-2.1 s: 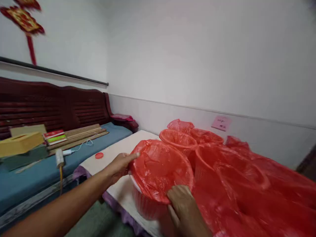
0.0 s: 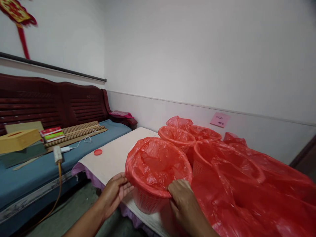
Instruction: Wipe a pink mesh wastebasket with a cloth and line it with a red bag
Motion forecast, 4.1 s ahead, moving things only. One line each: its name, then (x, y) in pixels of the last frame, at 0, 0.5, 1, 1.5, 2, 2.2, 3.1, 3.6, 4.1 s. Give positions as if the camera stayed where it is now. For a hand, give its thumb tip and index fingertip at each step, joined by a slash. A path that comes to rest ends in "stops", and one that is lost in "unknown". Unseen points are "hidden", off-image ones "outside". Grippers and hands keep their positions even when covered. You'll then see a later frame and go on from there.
pink mesh wastebasket: (156, 178) (157, 181) (156, 184) (154, 183) stops
red plastic liner bag: (159, 165) (161, 169) (159, 175) (157, 173) (157, 176) stops
left hand: (130, 179)/(131, 175) (133, 189)/(134, 182) (131, 162)/(124, 159) (128, 168)/(122, 169) (125, 184)/(124, 181) (120, 172)/(123, 175) (124, 164)/(123, 167) (125, 158)/(126, 160) (126, 153)/(124, 158)
right hand: (172, 193)/(171, 201) (184, 201)/(181, 208) (179, 200)/(179, 211) (179, 192)/(180, 202) (183, 191)/(184, 199) stops

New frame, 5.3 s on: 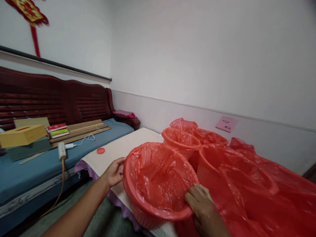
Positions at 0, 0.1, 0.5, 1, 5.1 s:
pink mesh wastebasket: (157, 189) (157, 189) (157, 188) (157, 189) (171, 207)
red plastic liner bag: (160, 180) (160, 180) (161, 179) (161, 180) (175, 195)
left hand: (128, 156)/(128, 161) (128, 158)/(129, 162) (125, 171)/(127, 170) (123, 176)/(124, 175) (152, 211)/(154, 212)
right hand: (189, 198)/(188, 208) (189, 198)/(188, 208) (190, 198)/(188, 208) (189, 200)/(187, 209) outside

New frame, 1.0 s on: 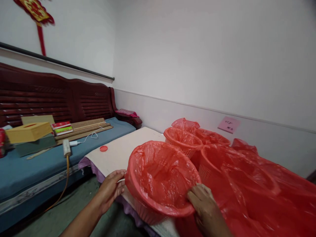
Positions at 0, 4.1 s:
pink mesh wastebasket: (160, 186) (174, 203)
red plastic liner bag: (163, 177) (178, 191)
left hand: (127, 173)/(127, 172) (156, 206)/(157, 207)
right hand: (191, 197)/(189, 206) outside

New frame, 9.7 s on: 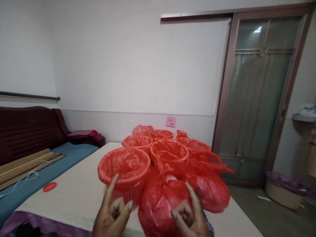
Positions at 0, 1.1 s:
left hand: (132, 194)/(115, 171) (132, 172)/(113, 142)
right hand: (181, 199)/(192, 178) (190, 168)/(211, 143)

